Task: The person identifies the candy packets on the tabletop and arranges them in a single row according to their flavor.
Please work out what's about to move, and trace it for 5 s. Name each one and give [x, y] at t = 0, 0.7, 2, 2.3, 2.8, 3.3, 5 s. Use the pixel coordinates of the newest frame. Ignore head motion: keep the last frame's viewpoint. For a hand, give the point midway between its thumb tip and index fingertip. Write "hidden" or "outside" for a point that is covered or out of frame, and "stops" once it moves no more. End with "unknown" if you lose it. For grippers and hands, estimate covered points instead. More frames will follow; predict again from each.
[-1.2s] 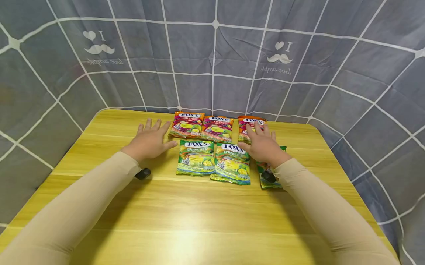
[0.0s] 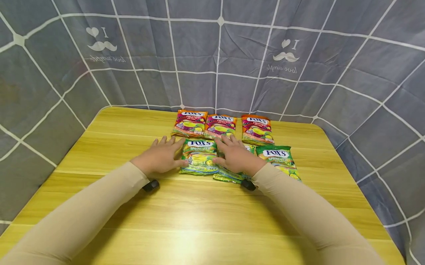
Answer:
green Fox's candy packet: [199, 157] [199, 157] [161, 156] [142, 156] [116, 154] [106, 153] [107, 153]
left hand: [185, 150] [187, 155] [154, 152] [134, 152] [106, 152] [95, 151] unknown
right hand: [211, 149] [204, 155] [169, 156] [150, 156] [124, 156] [112, 156] [121, 150]

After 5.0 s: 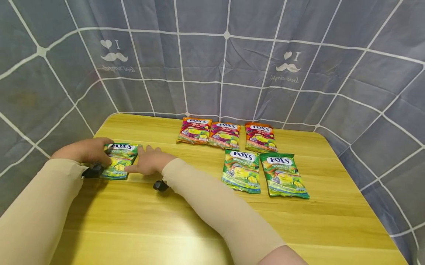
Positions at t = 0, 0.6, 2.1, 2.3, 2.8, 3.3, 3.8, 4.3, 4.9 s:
green Fox's candy packet: [118, 160] [124, 155] stops
green Fox's candy packet: [242, 171] [242, 171] [244, 169] [244, 169] [244, 170] [239, 169] [215, 165] [187, 165] [167, 166]
right hand: [129, 157] [197, 148] [246, 171] [246, 171] [246, 171] [243, 169] [221, 163] [194, 165] [176, 166]

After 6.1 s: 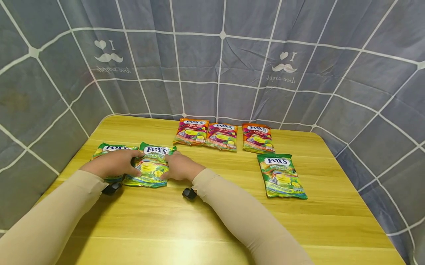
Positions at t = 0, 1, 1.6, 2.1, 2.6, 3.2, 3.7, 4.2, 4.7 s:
dark green Fox's candy packet: [282, 176] [282, 176] [282, 176] [282, 176] [282, 176] [282, 176] [282, 176] [292, 176] [291, 176]
left hand: [142, 166] [140, 166] [141, 166] [141, 166] [141, 166] [152, 159] [219, 159] [261, 166] unknown
right hand: [159, 167] [159, 166] [159, 167] [159, 168] [159, 167] [185, 160] [243, 156] [282, 168] [285, 172]

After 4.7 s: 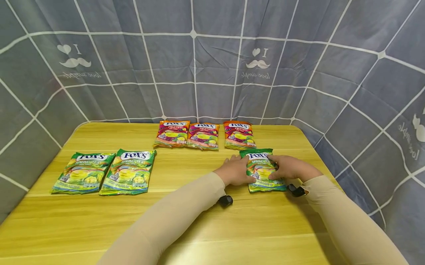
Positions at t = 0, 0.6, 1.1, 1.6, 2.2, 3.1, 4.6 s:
dark green Fox's candy packet: [263, 170] [262, 171] [255, 169] [240, 165] [220, 161] [192, 163] [172, 169]
right hand: [266, 167] [266, 167] [258, 164] [244, 160] [224, 157] [196, 159] [177, 165]

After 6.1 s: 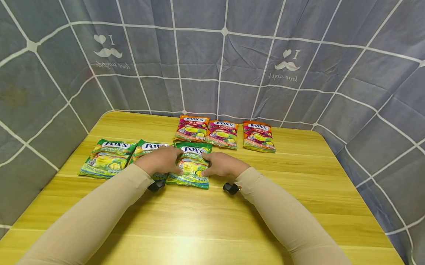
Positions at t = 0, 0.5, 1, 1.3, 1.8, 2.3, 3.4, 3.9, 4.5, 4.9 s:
orange and magenta Fox's candy packet: [192, 129] [192, 129] [192, 129] [192, 129] [193, 128] [193, 129] [195, 118] [200, 111] [225, 132] [231, 157]
left hand: [181, 163] [181, 163] [181, 164] [183, 152] [186, 131] [185, 131] [186, 120] [191, 114] [217, 135] [223, 160]
right hand: [198, 164] [198, 164] [198, 163] [200, 150] [196, 129] [196, 132] [197, 120] [204, 116] [231, 137] [237, 160]

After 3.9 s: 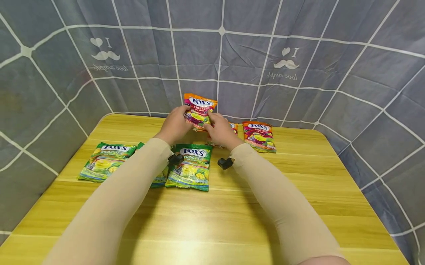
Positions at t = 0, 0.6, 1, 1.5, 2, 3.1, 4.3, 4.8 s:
orange and magenta Fox's candy packet: [199, 112] [224, 133] [231, 159] [230, 171] stops
left hand: [189, 115] [216, 137] [223, 162] [218, 170] stops
right hand: [203, 117] [230, 138] [237, 161] [238, 171] stops

